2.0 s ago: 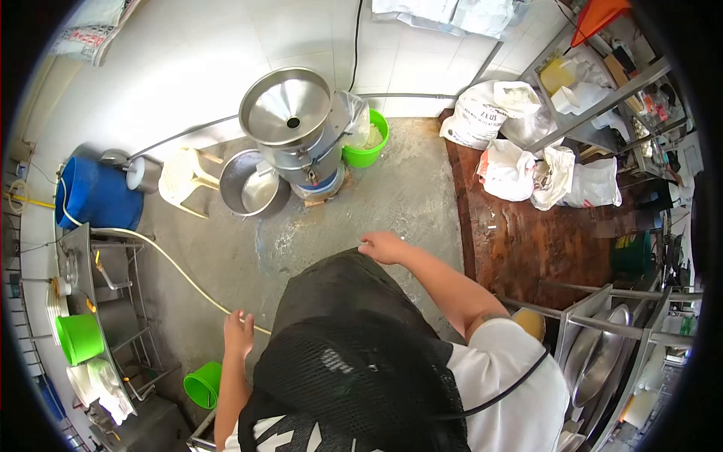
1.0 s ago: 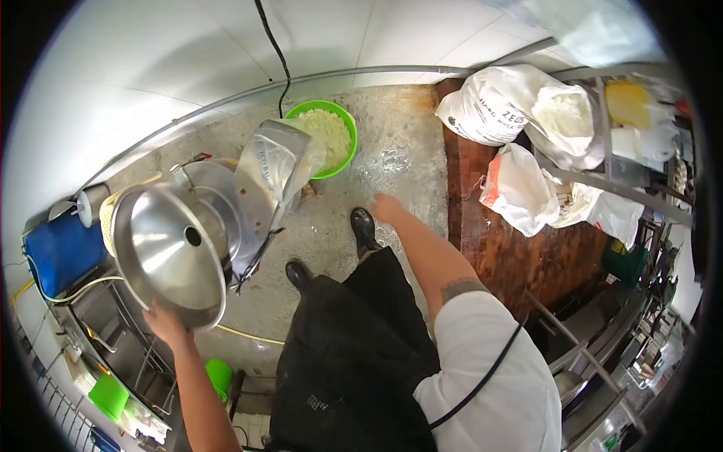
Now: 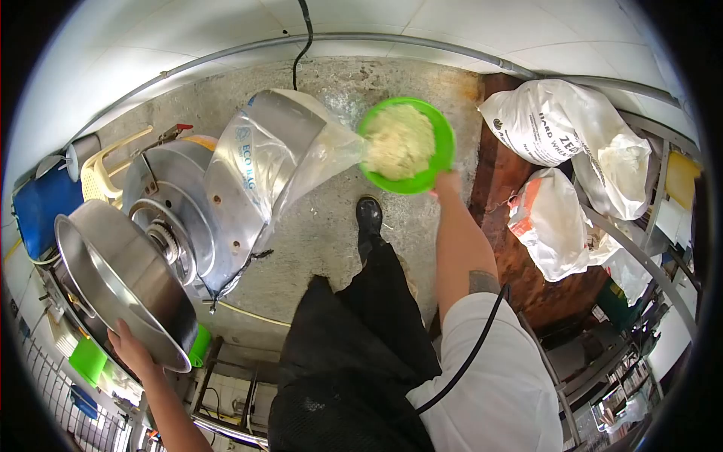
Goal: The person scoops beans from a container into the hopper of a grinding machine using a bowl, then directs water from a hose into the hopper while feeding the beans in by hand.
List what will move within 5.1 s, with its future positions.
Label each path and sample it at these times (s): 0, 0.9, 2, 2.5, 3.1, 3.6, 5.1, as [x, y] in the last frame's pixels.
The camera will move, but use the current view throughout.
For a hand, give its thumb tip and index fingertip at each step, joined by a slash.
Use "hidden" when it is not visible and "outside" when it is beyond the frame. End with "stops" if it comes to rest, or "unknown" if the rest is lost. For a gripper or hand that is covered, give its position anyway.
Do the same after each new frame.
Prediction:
green bucket of soybean pulp: [406, 146] outside hidden hidden hidden hidden hidden
green bucket with ladle: [198, 345] [198, 345] [198, 345] [198, 345] [198, 345] [198, 345] [158, 387]
left hand: [117, 319]/[113, 317] [210, 424]/[217, 422] [148, 391]/[156, 388] [90, 388]/[94, 379] [170, 398]/[175, 403] [194, 412]/[198, 424] [173, 422]/[175, 425]
right hand: [438, 165]/[441, 170] [178, 435]/[179, 425] [103, 360]/[101, 352] [105, 361]/[103, 353] [107, 357]/[106, 350] [146, 339]/[145, 332] [140, 410]/[139, 406]

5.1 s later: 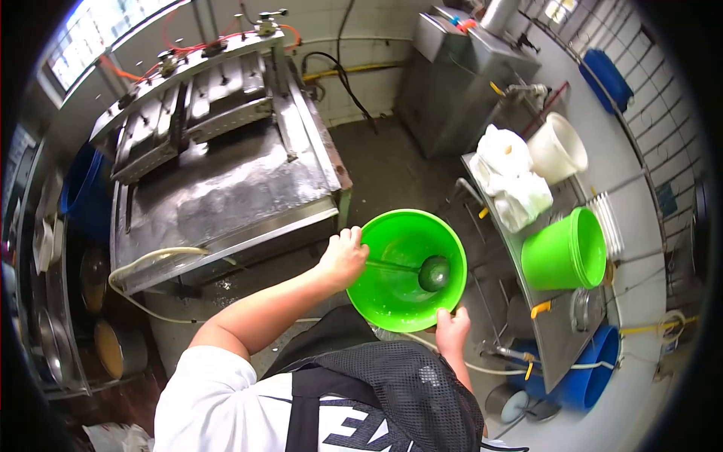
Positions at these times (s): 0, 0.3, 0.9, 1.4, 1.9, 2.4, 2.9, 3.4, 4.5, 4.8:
green bucket with ladle: [407, 270] [353, 206] [199, 156] [191, 155] [191, 145] stops
green plastic bucket: [565, 252] [565, 252] [565, 252] [569, 253] [582, 201] [556, 124] [556, 128] [560, 125] [547, 73] [412, 122]
left hand: [358, 268]/[358, 248] [263, 222]/[259, 209] [161, 168]/[152, 159] [259, 108]/[242, 94] [508, 147]/[503, 154] [526, 94]/[539, 112] [544, 94]/[546, 106] [562, 100]/[556, 103] [485, 132]/[478, 132] [375, 255]/[359, 241]
right hand: [442, 309]/[446, 304] [401, 251]/[414, 239] [368, 220]/[377, 205] [568, 253]/[578, 257] [624, 173]/[630, 182] [608, 113]/[606, 116] [608, 125]/[603, 126] [607, 145]/[600, 144] [606, 105]/[604, 102] [488, 159]/[496, 140]

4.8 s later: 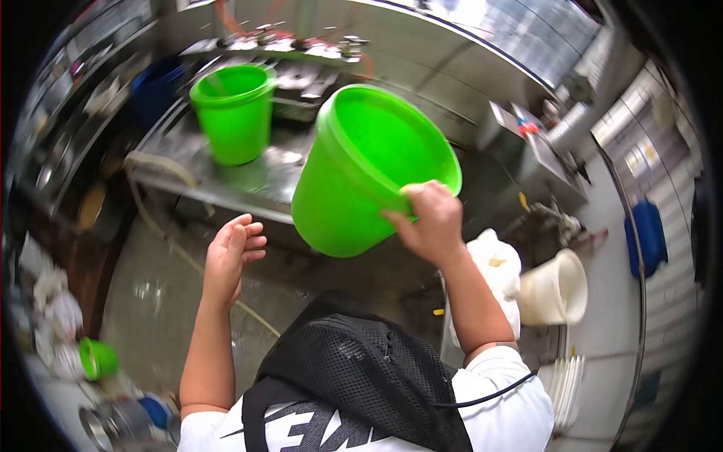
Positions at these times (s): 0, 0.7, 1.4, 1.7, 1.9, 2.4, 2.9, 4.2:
green plastic bucket: [373, 167] [147, 293] [128, 268] [109, 291] [100, 304] [100, 353] [120, 390] [133, 410]
left hand: [238, 226]/[249, 219] [141, 338]/[133, 333] [122, 375]/[131, 380] [99, 387]/[101, 395] [73, 392]/[72, 403] [76, 397]/[81, 405] [84, 402]/[87, 410] [82, 402]/[85, 407]
right hand: [388, 213]/[405, 196] [158, 274]/[156, 255] [129, 251]/[131, 247] [105, 276]/[106, 271] [91, 290]/[92, 286] [85, 339]/[84, 333] [103, 382]/[102, 378] [70, 245]/[74, 244]

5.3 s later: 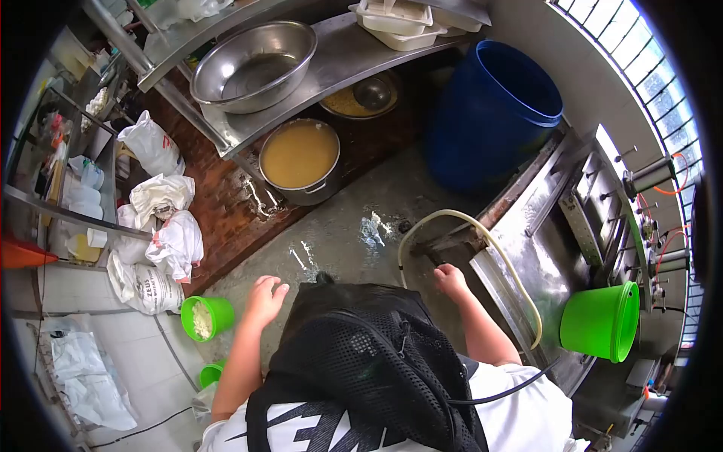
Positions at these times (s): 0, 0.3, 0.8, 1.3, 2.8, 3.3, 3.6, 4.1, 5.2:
large steel basin of soybeans: [359, 97] [359, 97] [359, 97] [359, 97] [377, 122] stops
steel colander bowl: [373, 93] [373, 93] [373, 93] [373, 93] [373, 93] [391, 131] [406, 100] [386, 128] [381, 124]
left hand: [285, 287]/[278, 281] [276, 232]/[269, 227] [283, 129]/[278, 108] [304, 116]/[306, 94] stops
right hand: [435, 271]/[437, 270] [416, 275]/[423, 275] [400, 203]/[405, 204] [384, 183]/[384, 184] [395, 145]/[403, 148] [398, 136]/[404, 139] [407, 104]/[415, 91] [397, 125]/[403, 119] [396, 134]/[397, 132]

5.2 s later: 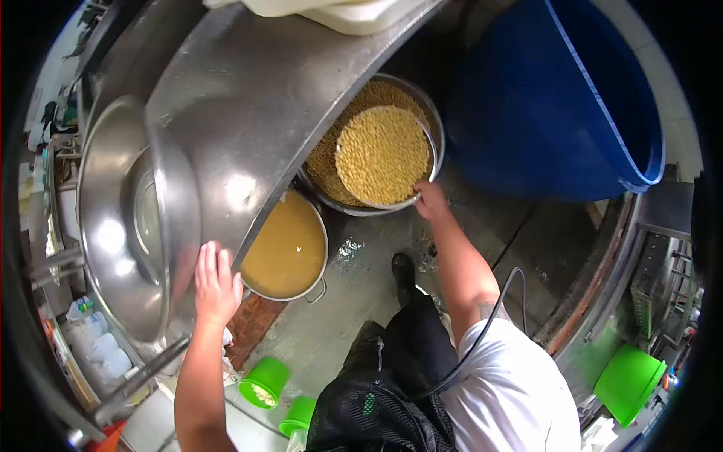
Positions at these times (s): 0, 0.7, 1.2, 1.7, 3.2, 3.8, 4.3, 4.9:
steel colander bowl: [384, 156] outside outside outside outside outside outside [418, 85]
left hand: [235, 275]/[222, 249] outside outside outside outside outside [262, 325]/[238, 291] [283, 200]/[259, 152]
right hand: [414, 185]/[414, 173] [369, 436]/[350, 417] outside outside outside [418, 447]/[418, 430] [450, 378]/[461, 351] [435, 119]/[426, 96]

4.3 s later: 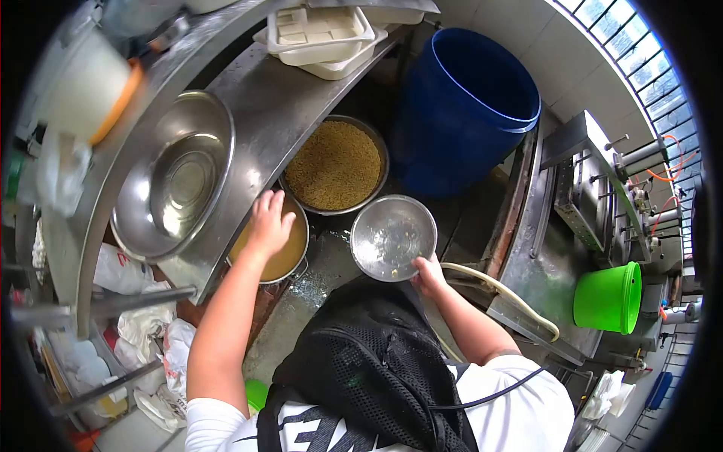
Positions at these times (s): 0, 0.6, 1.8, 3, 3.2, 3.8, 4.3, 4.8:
steel colander bowl: [393, 237] [356, 125] [342, 169] [359, 301] [312, 383] outside outside outside
left hand: [291, 215]/[280, 191] [291, 166]/[281, 137] [293, 167]/[282, 139] outside outside outside outside outside
right hand: [413, 261]/[414, 247] [369, 136]/[363, 122] [355, 177]/[354, 177] [399, 296]/[381, 287] [346, 370]/[327, 364] outside outside outside

